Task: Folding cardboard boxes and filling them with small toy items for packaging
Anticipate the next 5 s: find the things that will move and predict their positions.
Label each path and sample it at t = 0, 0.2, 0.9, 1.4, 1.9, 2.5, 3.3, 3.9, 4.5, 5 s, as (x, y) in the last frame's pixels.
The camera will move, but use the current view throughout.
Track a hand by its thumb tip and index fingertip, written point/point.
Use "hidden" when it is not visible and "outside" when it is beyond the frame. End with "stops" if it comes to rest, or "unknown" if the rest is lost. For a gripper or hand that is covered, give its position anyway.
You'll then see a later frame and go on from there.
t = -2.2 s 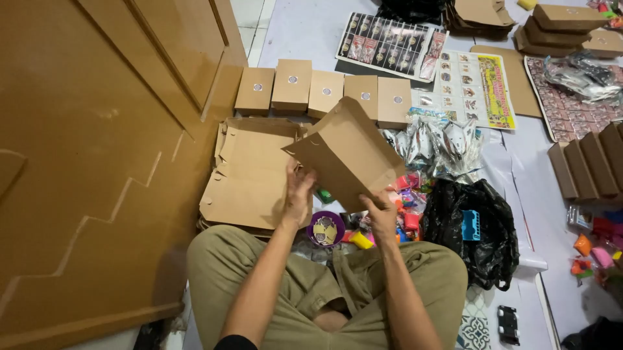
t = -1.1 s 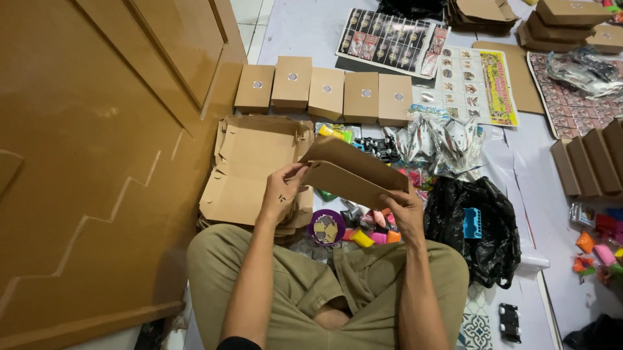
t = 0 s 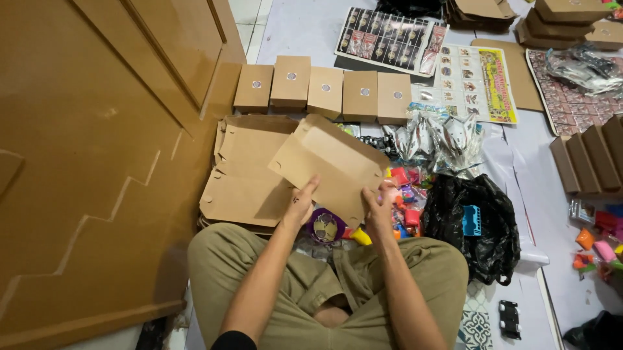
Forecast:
brown cardboard box blank: (331, 168) (335, 171) (346, 170) (341, 203) (336, 210) (344, 208) (343, 179) (360, 184) (361, 183) (354, 182)
left hand: (319, 178)/(312, 182) (325, 174)/(314, 172) (299, 161)/(284, 155) (330, 176)/(331, 165) (333, 186)/(331, 179) (334, 192)/(333, 177) (320, 174)/(308, 169) (347, 180)/(342, 166) (358, 199)/(344, 166) (347, 186)/(332, 159)
right hand: (363, 188)/(376, 181) (363, 191)/(364, 193) (376, 186)/(378, 188) (370, 196)/(371, 194) (367, 198)/(369, 197) (380, 186)/(379, 185) (361, 192)/(384, 169) (377, 196)/(370, 195) (377, 188)/(357, 191) (369, 186)/(361, 183)

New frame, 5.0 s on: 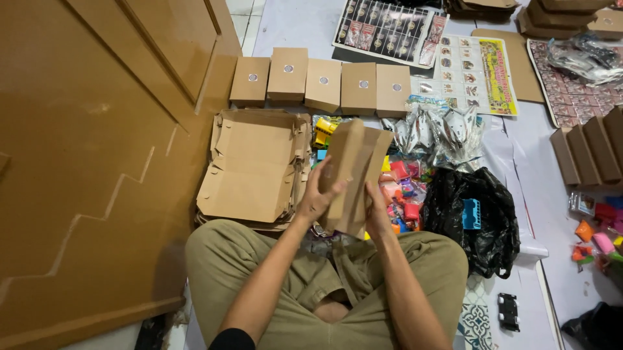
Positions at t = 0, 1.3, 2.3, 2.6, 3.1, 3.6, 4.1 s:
brown cardboard box blank: (355, 178) (353, 177) (348, 231) (347, 232) (343, 235) stops
left hand: (348, 182)/(333, 155) (290, 165)/(288, 162) (309, 160)/(319, 154) (316, 167)/(318, 165) (322, 169)/(321, 176) (321, 164)/(327, 165) (313, 163)/(326, 165)
right hand: (370, 182)/(362, 179) (439, 180)/(417, 162) (417, 173)/(393, 173) (406, 174)/(394, 170) (388, 180)/(384, 179) stops

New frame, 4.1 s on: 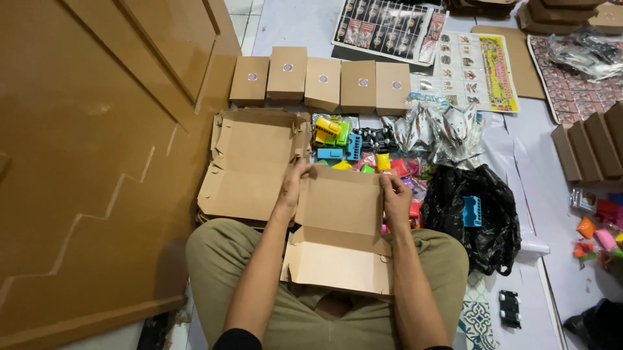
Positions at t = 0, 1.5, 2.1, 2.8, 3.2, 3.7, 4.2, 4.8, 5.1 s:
brown cardboard box blank: (338, 232) (338, 226) (331, 189) (359, 182) (354, 181) (333, 174) (351, 171) (355, 169) (356, 165)
left hand: (311, 161)/(324, 162) (308, 164)/(311, 160) (275, 152)/(281, 150) (324, 183)/(327, 176) (322, 176)/(321, 179) (296, 160)/(301, 157) (320, 174)/(317, 166) (326, 167)/(321, 162) (323, 174)/(319, 167)
right hand: (383, 176)/(381, 178) (386, 176)/(376, 181) (373, 184)/(369, 190) (396, 174)/(395, 178) (391, 179)/(395, 173) (370, 189)/(365, 181) (379, 184)/(381, 182) stops

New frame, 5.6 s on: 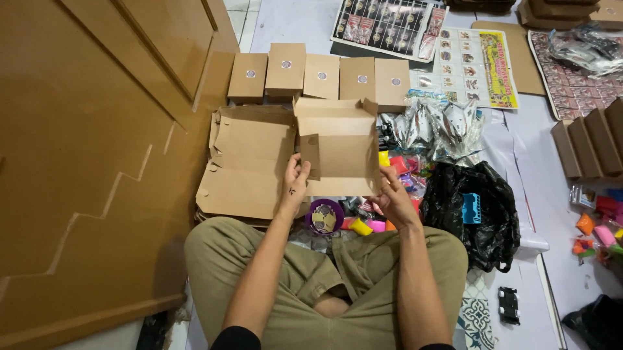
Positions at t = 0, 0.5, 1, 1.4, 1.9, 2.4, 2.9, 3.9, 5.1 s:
brown cardboard box blank: (337, 146) (342, 147) (332, 164) (324, 167) (327, 160) (347, 154) (358, 164) (369, 151) (331, 144)
left hand: (306, 161)/(307, 156) (309, 161)/(306, 154) (271, 153)/(295, 144) (276, 148)/(266, 148) (269, 153)/(256, 161) (314, 167)/(294, 160) (320, 166)/(311, 169) (330, 178)/(332, 183) (337, 189)/(336, 183)
right hand: (382, 180)/(379, 165) (366, 187)/(369, 174) (377, 183)/(373, 175) (397, 174)/(391, 171) (386, 182)/(392, 168) (436, 168)/(447, 164) (329, 193)/(326, 187) (340, 186)/(345, 185) (368, 180)/(384, 164)

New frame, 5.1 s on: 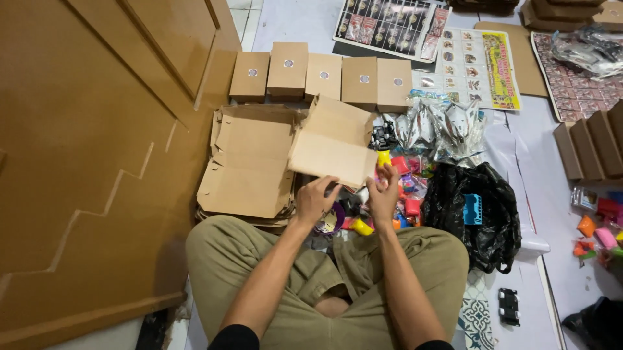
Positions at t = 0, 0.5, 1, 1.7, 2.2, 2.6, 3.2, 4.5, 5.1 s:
left hand: (339, 188)/(338, 182) (345, 193)/(339, 194) (347, 193)/(355, 188) (348, 187)/(351, 183) (350, 190)/(352, 186) (349, 187)/(349, 176) (350, 185)/(349, 180) (347, 182)/(345, 185) (349, 184)/(351, 183)
right hand: (370, 179)/(387, 163) (371, 183)/(376, 174) (364, 184)/(370, 174) (357, 184)/(365, 178) stops

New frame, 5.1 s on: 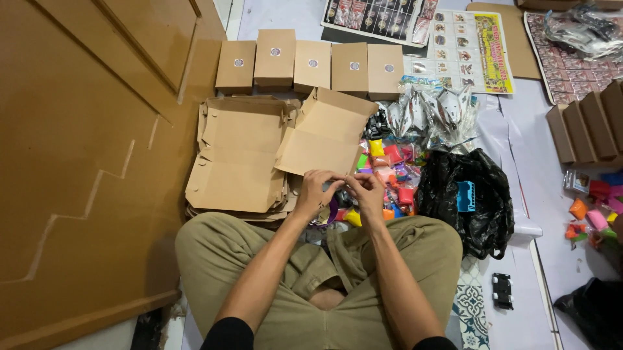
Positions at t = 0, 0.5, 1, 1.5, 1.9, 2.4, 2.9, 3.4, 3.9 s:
brown cardboard box blank: (324, 135) (323, 135) (323, 135) (321, 135) (319, 135) (332, 138) (349, 147) (350, 140) (358, 139)
left hand: (341, 180)/(344, 178) (343, 181)/(343, 177) (343, 179)/(343, 178) (344, 182)/(344, 180) (340, 184)/(346, 182) (342, 180)/(344, 174) (309, 156)/(313, 163) (328, 166)/(322, 167) (333, 173)/(333, 180)
right hand: (348, 177)/(356, 176) (348, 177)/(354, 175) (349, 175)/(354, 172) (348, 177)/(351, 174) (350, 176)/(349, 175) (365, 172)/(370, 171) (389, 169)/(394, 168) (325, 184)/(327, 182) (339, 181)/(339, 179)

